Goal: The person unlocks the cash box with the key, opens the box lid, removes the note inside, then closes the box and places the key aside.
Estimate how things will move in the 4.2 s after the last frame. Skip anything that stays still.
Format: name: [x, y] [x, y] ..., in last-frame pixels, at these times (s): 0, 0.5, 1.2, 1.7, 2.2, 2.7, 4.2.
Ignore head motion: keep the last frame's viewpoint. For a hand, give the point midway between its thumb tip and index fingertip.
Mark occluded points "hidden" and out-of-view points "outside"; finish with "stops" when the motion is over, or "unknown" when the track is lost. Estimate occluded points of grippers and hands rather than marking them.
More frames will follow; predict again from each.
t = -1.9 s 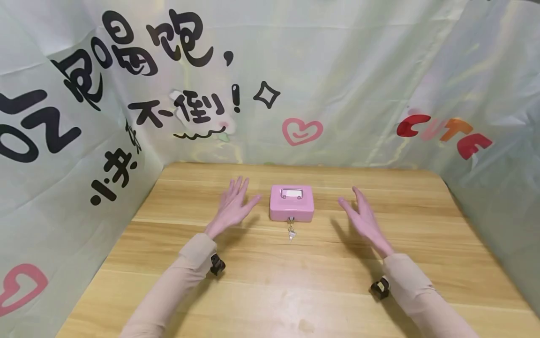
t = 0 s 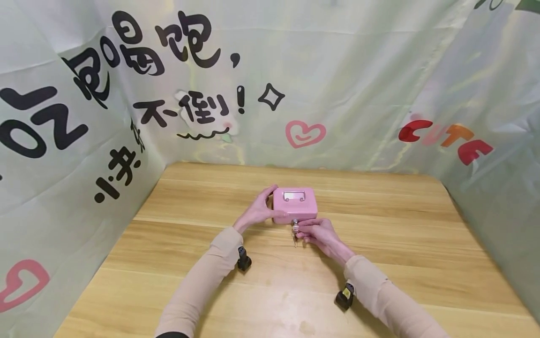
right hand: [303, 228] [310, 227] [314, 206] [312, 206] [313, 206] [316, 205] [320, 190]

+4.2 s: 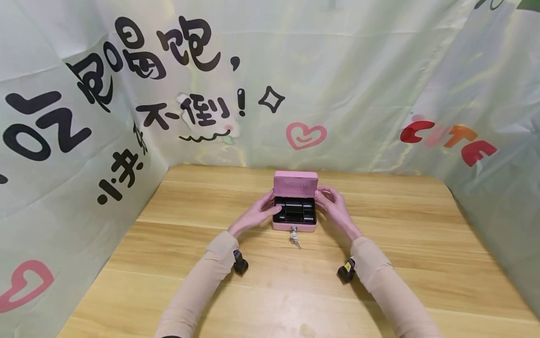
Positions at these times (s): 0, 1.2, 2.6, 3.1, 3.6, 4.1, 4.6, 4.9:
black plastic coin tray: [294, 211] [294, 211] [294, 211] [294, 211] [295, 210] [297, 206] [309, 207] [322, 209]
left hand: [281, 199] [286, 211] stops
right hand: [321, 192] [307, 206] [294, 215] [295, 215] [295, 213] [298, 210] [311, 211] [323, 212]

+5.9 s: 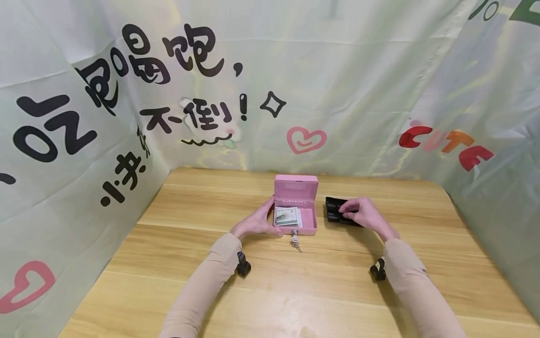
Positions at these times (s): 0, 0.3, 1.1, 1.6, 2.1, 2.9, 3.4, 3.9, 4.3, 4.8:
right hand: [347, 215] [347, 215] [347, 213] [346, 211] [343, 208] [324, 203] [308, 208] [304, 207] [302, 207] [296, 209]

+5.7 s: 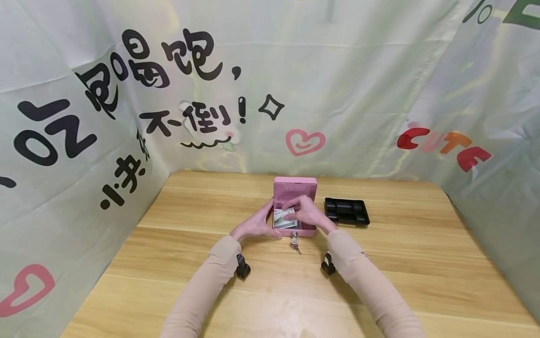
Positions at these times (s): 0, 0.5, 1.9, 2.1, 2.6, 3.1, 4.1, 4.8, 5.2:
folded green-white banknotes: [285, 218] [286, 217] [312, 214] [318, 217] [330, 226] [333, 236] [337, 241] stops
right hand: [288, 215] [289, 213] [316, 207] [323, 211] [334, 221] [342, 230] [346, 236] [347, 239] [348, 239]

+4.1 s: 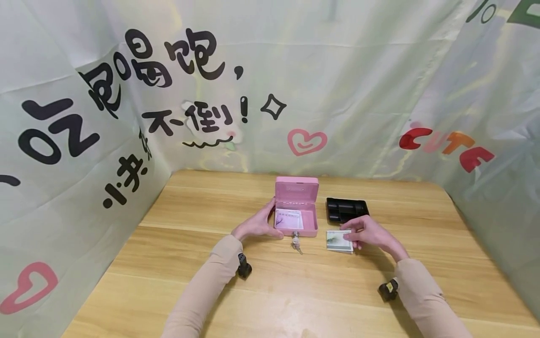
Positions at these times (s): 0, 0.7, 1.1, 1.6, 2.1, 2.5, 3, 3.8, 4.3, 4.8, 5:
right hand: [347, 236] [349, 239] [349, 240] [349, 238] [352, 237] [352, 233] [346, 225] [327, 218] [316, 209] [306, 209] [302, 209]

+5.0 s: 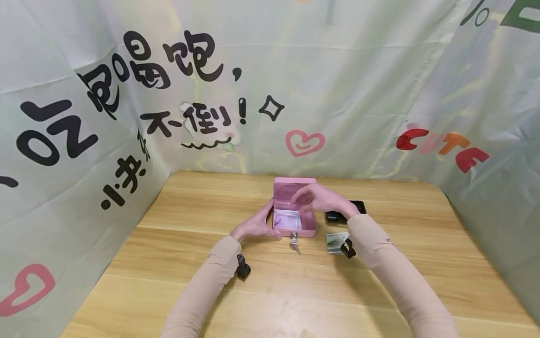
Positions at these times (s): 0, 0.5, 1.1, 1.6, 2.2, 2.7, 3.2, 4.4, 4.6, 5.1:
folded purple banknote: [286, 220] [286, 220] [287, 219] [286, 219] [287, 219] [288, 219] [287, 219] [288, 209] [289, 208] [302, 204]
right hand: [301, 209] [294, 215] [294, 217] [294, 218] [292, 214] [295, 215] [298, 217] [301, 204] [304, 201] [318, 200]

